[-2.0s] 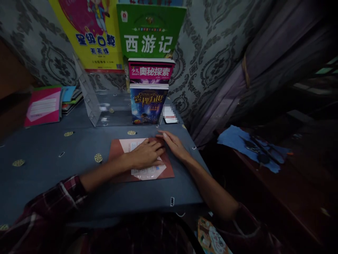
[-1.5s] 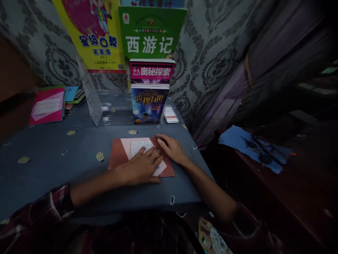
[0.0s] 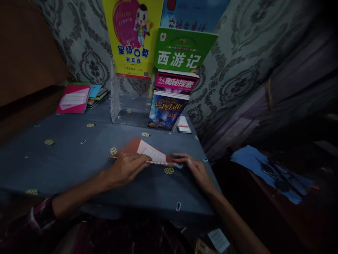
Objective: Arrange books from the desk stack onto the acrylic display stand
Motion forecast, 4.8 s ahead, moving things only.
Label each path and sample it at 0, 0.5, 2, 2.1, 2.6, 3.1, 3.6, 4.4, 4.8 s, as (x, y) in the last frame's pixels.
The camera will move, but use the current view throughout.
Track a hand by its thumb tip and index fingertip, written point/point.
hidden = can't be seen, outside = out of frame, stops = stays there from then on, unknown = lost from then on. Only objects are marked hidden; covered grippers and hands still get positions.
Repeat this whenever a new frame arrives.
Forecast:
orange-brown picture puzzle book: (147, 154) (148, 126) (141, 157) stops
left hand: (147, 163)/(151, 163) (131, 118)/(133, 123) (127, 140)/(130, 133) (127, 140)/(129, 131) (126, 140)/(129, 131) (126, 140)/(129, 132) (145, 142)/(149, 138) (151, 180)/(161, 181) (148, 177)/(157, 177)
right hand: (186, 158)/(173, 162) (157, 146)/(153, 144) (143, 145)/(139, 143) (132, 145)/(127, 139) (134, 144)/(132, 134) (153, 143)/(150, 135) (159, 139)/(152, 134) (157, 142)/(152, 135) (156, 145)/(149, 138)

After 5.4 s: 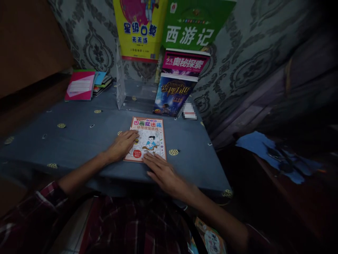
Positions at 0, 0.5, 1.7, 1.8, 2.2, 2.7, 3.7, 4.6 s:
orange-brown picture puzzle book: (146, 139) (147, 139) (148, 140) (148, 141) (151, 143) (151, 142) (135, 136) (125, 129)
left hand: (135, 140)/(140, 137) (134, 139)/(140, 137) (137, 125)/(140, 122) (138, 124)/(141, 121) (140, 121)/(144, 121) (140, 122)/(145, 120) (134, 116)/(136, 116) (147, 134)/(144, 133)
right hand: (148, 171)/(139, 158) (164, 152)/(157, 142) (157, 125)/(157, 120) (157, 126)/(157, 120) (160, 126)/(159, 120) (162, 125)/(161, 119) (160, 126)/(154, 124) (159, 124)/(152, 123)

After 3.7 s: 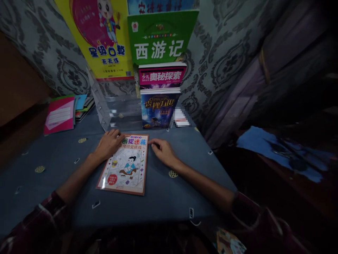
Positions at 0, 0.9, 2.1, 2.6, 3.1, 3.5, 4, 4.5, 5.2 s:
orange-brown picture puzzle book: (127, 162) (113, 160) (113, 160) (113, 159) (113, 161) (111, 163) (110, 160) (109, 164) (117, 162)
left hand: (122, 139)/(124, 138) (139, 159)/(136, 158) (138, 157)/(136, 159) (123, 185)/(123, 162) (110, 199)/(118, 171) (99, 196)/(112, 178) (102, 191)/(107, 190) (106, 194)/(110, 197) (105, 162)/(111, 156)
right hand: (151, 146)/(145, 144) (150, 144)/(142, 145) (147, 144)/(140, 144) (140, 159)/(138, 157) (139, 154)/(137, 152) (139, 153)/(138, 152) (135, 157)/(133, 156) (120, 181)/(118, 180) (104, 204)/(97, 197)

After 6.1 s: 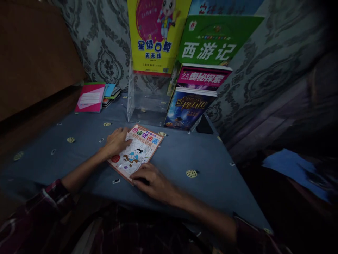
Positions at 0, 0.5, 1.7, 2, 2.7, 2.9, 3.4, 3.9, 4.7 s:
orange-brown picture puzzle book: (135, 153) (139, 156) (147, 152) (150, 157) (155, 158) (156, 158) (154, 158) (154, 157) (156, 156)
left hand: (130, 139)/(129, 132) (137, 134)/(132, 137) (138, 130)/(137, 135) (139, 134)/(136, 132) (137, 139)/(141, 136) (137, 139)/(141, 136) (139, 139)/(142, 136) (168, 163)/(175, 159) (169, 177)/(167, 181)
right hand: (132, 182)/(127, 180) (147, 159)/(148, 145) (163, 136)/(161, 133) (161, 138)/(161, 136) (139, 144)/(137, 133) (137, 145)/(137, 132) (163, 136)/(159, 130) (165, 134)/(161, 127) (157, 148)/(155, 139)

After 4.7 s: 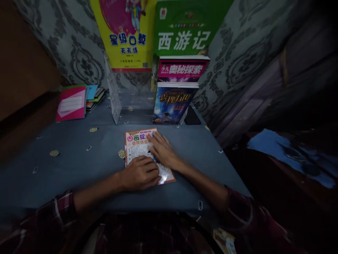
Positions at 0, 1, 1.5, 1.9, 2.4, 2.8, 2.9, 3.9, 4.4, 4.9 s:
orange-brown picture puzzle book: (147, 156) (146, 157) (144, 155) (137, 146) (133, 139) (131, 120) (131, 121) (123, 35) (126, 47) (125, 55)
left hand: (161, 177)/(160, 180) (128, 142)/(126, 134) (128, 141)/(132, 139) (119, 132)/(122, 131) (116, 120)/(122, 122) (116, 120)/(115, 113) (117, 125)/(114, 115) (97, 45)/(93, 28) (101, 56)/(101, 40) (105, 65)/(105, 55)
right hand: (148, 147)/(146, 138) (155, 161)/(151, 149) (154, 158)/(154, 145) (153, 144)/(153, 135) (148, 131)/(145, 132) (150, 124)/(145, 123) (149, 127)/(144, 127) (141, 37)/(138, 37) (144, 49)/(141, 46) (143, 55)/(140, 37)

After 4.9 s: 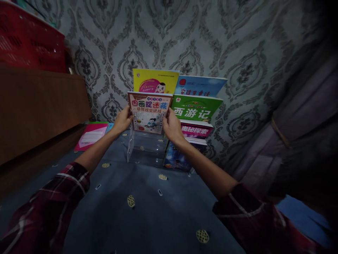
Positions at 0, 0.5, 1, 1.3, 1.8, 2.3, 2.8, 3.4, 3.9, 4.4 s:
left hand: (133, 117)/(135, 111) (132, 116)/(134, 115) (134, 115)/(135, 113) (135, 110)/(135, 110) (135, 106)/(135, 110) (133, 106)/(134, 112) (135, 110)/(135, 114) (131, 121)/(128, 118) (129, 127)/(126, 122) (101, 148)/(94, 142)
right hand: (163, 117)/(162, 107) (159, 124)/(165, 109) (156, 131)/(155, 116) (156, 130)/(154, 117) (158, 131)/(156, 120) (158, 133)/(155, 122) (158, 135)/(156, 124) (154, 142)/(151, 131) (151, 144)/(147, 133) (144, 177)/(139, 166)

